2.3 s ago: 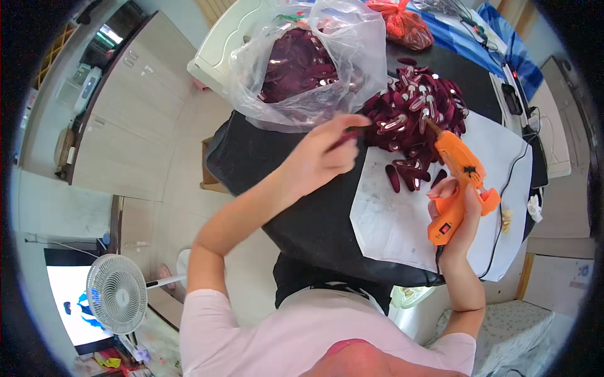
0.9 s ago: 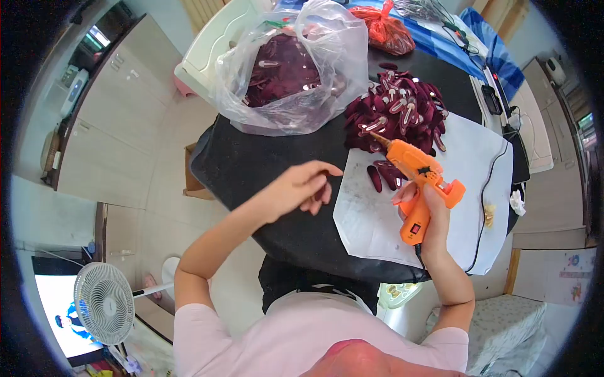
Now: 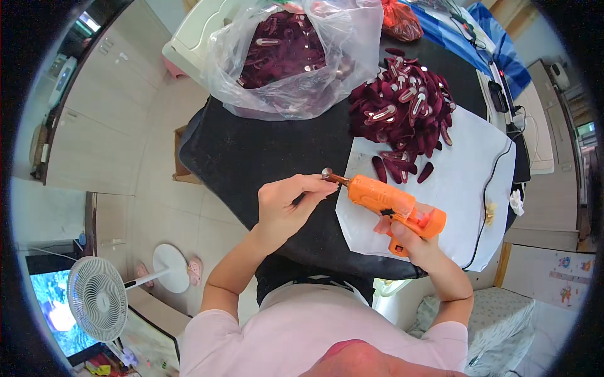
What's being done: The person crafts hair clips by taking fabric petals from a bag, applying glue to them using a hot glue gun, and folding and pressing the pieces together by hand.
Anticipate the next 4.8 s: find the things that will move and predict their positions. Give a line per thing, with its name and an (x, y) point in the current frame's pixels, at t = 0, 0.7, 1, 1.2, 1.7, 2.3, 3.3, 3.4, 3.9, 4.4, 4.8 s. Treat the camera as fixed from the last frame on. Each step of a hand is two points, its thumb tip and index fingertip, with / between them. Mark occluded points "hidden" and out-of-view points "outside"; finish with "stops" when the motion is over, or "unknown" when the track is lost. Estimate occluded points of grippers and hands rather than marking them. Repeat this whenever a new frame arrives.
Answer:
orange hot glue gun: (393, 205) (391, 204) (392, 204) (392, 204) (392, 204) (434, 165) (438, 159) (437, 159) (432, 158) stops
maroon fabric hair clip: (327, 177) (328, 178) (328, 179) (327, 178) (327, 178) (321, 178) (293, 179) (291, 179) (262, 176) (235, 174) (235, 177)
left hand: (328, 190)/(330, 183) (323, 190)/(326, 186) (323, 190)/(328, 184) (323, 190)/(328, 184) (323, 190)/(326, 185) (319, 186)/(316, 182) (276, 171)/(301, 186) (278, 170)/(299, 187) (269, 158)/(276, 179) (219, 152)/(268, 117) (215, 151)/(257, 129)
right hand: (388, 226)/(380, 211) (386, 226)/(382, 223) (388, 226)/(382, 221) (388, 226)/(384, 224) (388, 225)/(384, 223) (433, 181)/(421, 184) (449, 165)/(428, 178) (448, 165)/(428, 179) (445, 166)/(423, 177) stops

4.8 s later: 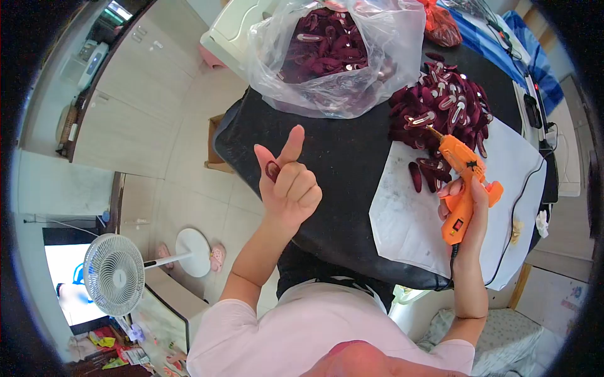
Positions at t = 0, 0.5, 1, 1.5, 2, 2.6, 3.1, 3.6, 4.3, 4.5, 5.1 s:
orange hot glue gun: (465, 170) (468, 171) (509, 181) (493, 179) (481, 177) (456, 196) (436, 213) (426, 217) stops
maroon fabric hair clip: hidden hidden hidden hidden (337, 170) (343, 166) (363, 178) (364, 180) stops
left hand: (253, 143)/(298, 125) (333, 166)/(357, 168) (395, 51)/(386, 24) (318, 67)/(310, 61) (332, 176)/(332, 170) (345, 172)/(344, 158) (365, 187)/(362, 176) (367, 193)/(360, 191) stops
right hand: (478, 179)/(458, 188) (480, 180)/(459, 189) (519, 196)/(496, 198) (502, 190)/(479, 195) (489, 189)/(468, 193) (458, 216)/(443, 199) (430, 237)/(422, 208) (418, 241)/(412, 223) (418, 238)/(411, 227) stops

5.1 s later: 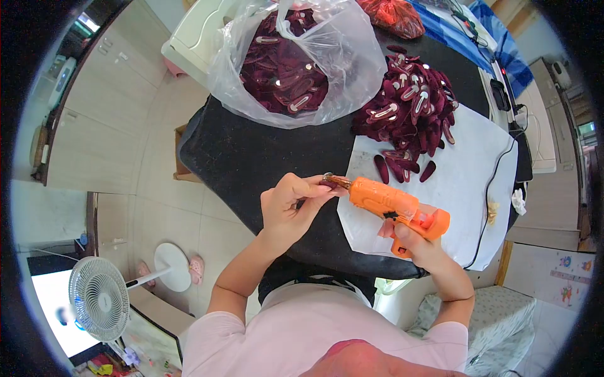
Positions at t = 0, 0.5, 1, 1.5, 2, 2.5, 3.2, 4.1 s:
orange hot glue gun: (395, 205) (397, 204) (397, 204) (411, 179) (452, 160) (447, 161) (442, 159) (442, 163)
maroon fabric hair clip: (327, 181) (326, 181) (324, 179) (318, 176) (309, 182) (296, 181) hidden (275, 179)
left hand: (330, 193)/(323, 191) (328, 193)/(323, 190) (328, 192)/(318, 189) (319, 188)/(309, 186) (306, 181)/(319, 162) (281, 169)/(304, 191) (280, 156)/(299, 161) (260, 151)/(286, 169)
right hand: (392, 229)/(384, 223) (392, 229)/(384, 217) (393, 229)/(384, 216) (411, 197)/(401, 190) (465, 170)/(439, 181) (460, 171)/(436, 182) (453, 170)/(430, 186) (451, 176)/(429, 188)

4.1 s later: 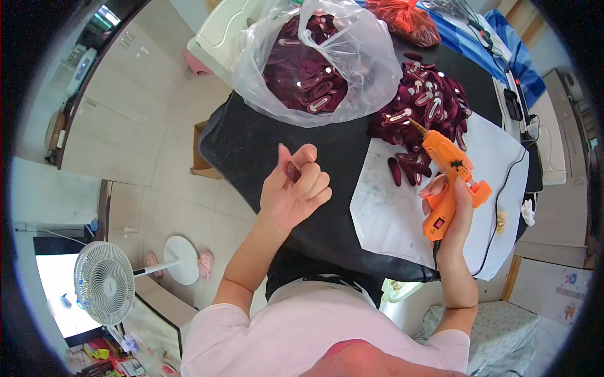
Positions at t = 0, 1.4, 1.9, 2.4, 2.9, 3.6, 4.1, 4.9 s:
orange hot glue gun: (451, 165) (423, 194) (415, 197) (434, 180) (418, 182) (431, 180) (431, 178) (481, 177)
maroon fabric hair clip: (293, 172) (383, 218) (386, 223) (381, 217) (385, 216) (367, 221) (353, 224) hidden
left hand: (280, 144)/(304, 163) (379, 215)/(389, 214) (382, 215)/(394, 216) (374, 210)/(390, 207) (376, 205)/(393, 206) (358, 211)/(368, 215) (359, 231)/(363, 214) (302, 71)/(302, 69)
right hand: (460, 178)/(439, 189) (397, 219)/(408, 206) (395, 219)/(404, 204) (405, 208)/(418, 183) (391, 219)/(405, 185) (403, 209)/(416, 191) (406, 205)/(419, 198) (492, 194)/(452, 176)

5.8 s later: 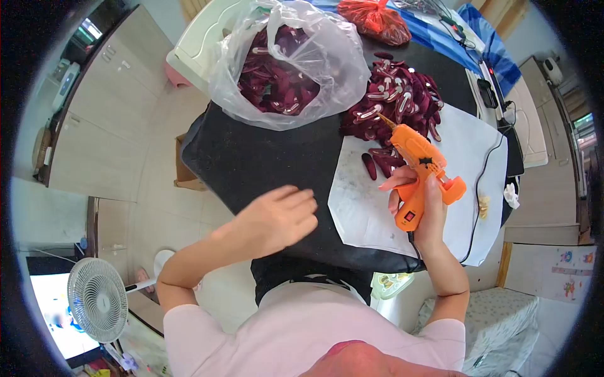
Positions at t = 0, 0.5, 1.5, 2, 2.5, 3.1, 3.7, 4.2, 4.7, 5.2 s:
orange hot glue gun: (422, 159) (401, 164) (391, 174) (400, 191) (382, 205) (376, 202) stops
maroon fabric hair clip: (301, 134) (325, 188) (316, 182) (313, 181) (308, 176) stops
left hand: (299, 230)/(305, 219) (321, 195)/(322, 187) (316, 179)/(311, 169) (312, 186)/(304, 178) stops
right hand: (434, 171)/(397, 170) (405, 176)/(383, 177) (374, 203)/(376, 168) (393, 216)/(382, 186) (372, 228)/(371, 212) (368, 223)/(370, 211) stops

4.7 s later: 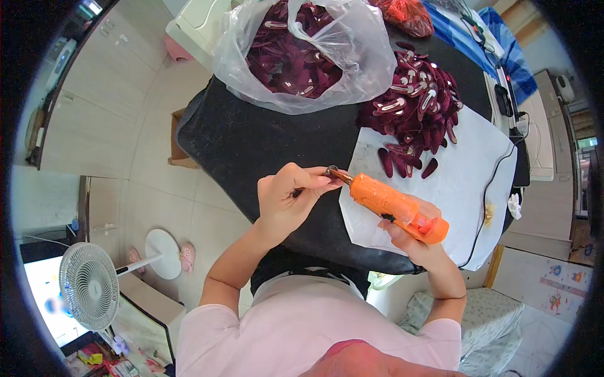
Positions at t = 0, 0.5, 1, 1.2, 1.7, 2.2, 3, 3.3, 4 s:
orange hot glue gun: (394, 206) (397, 205) (398, 203) (441, 179) (482, 171) (475, 169) (468, 169) (465, 168) (462, 166)
maroon fabric hair clip: (331, 172) (327, 171) (327, 170) (326, 170) (318, 174) (305, 174) (307, 174) (289, 164) hidden
left hand: (328, 182)/(324, 183) (326, 182)/(321, 179) (324, 179)/(319, 178) (324, 179)/(317, 177) (317, 177)/(320, 159) (289, 162)/(311, 175) (291, 161)/(301, 174) (277, 149)/(300, 143) (279, 150)/(298, 123)
right hand: (384, 229)/(387, 214) (386, 228)/(388, 213) (388, 228)/(389, 209) (433, 203)/(424, 193) (480, 186)/(458, 183) (475, 184)/(452, 181) (469, 185)/(446, 184) (466, 183)/(443, 185) (462, 181)/(441, 184)

